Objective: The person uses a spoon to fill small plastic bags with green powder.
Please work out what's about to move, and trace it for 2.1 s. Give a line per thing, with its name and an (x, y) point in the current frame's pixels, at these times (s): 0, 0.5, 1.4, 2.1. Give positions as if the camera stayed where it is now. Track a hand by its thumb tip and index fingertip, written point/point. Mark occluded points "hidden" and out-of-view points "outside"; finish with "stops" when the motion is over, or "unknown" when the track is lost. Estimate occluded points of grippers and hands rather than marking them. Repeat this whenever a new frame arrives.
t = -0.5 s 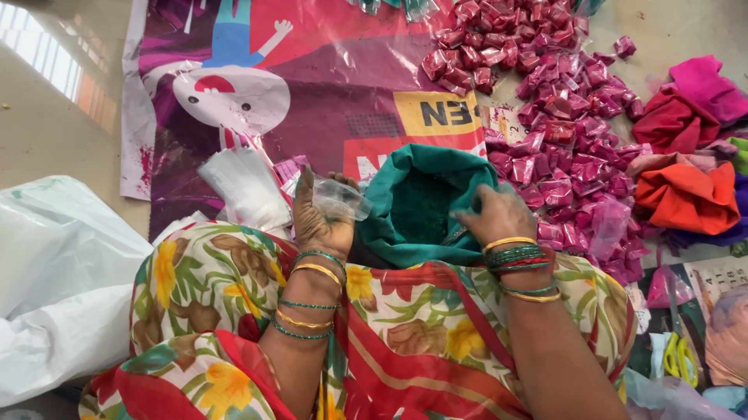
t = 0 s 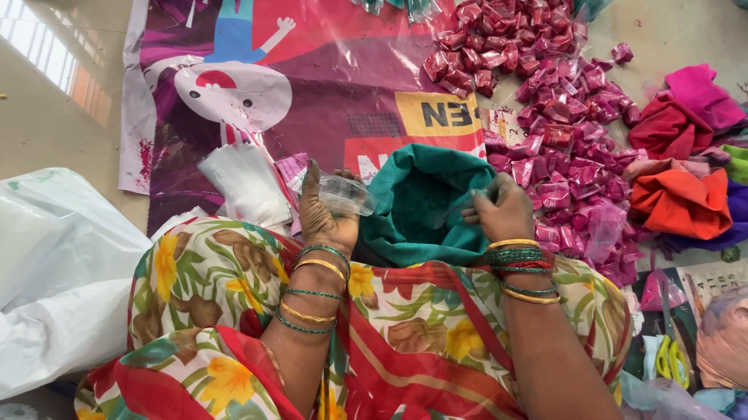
metal spoon: (464, 209) (460, 199) (379, 196) (457, 217)
right hand: (473, 191)/(482, 197) (476, 185)/(484, 189) (414, 190)/(418, 194) (469, 195)/(477, 197)

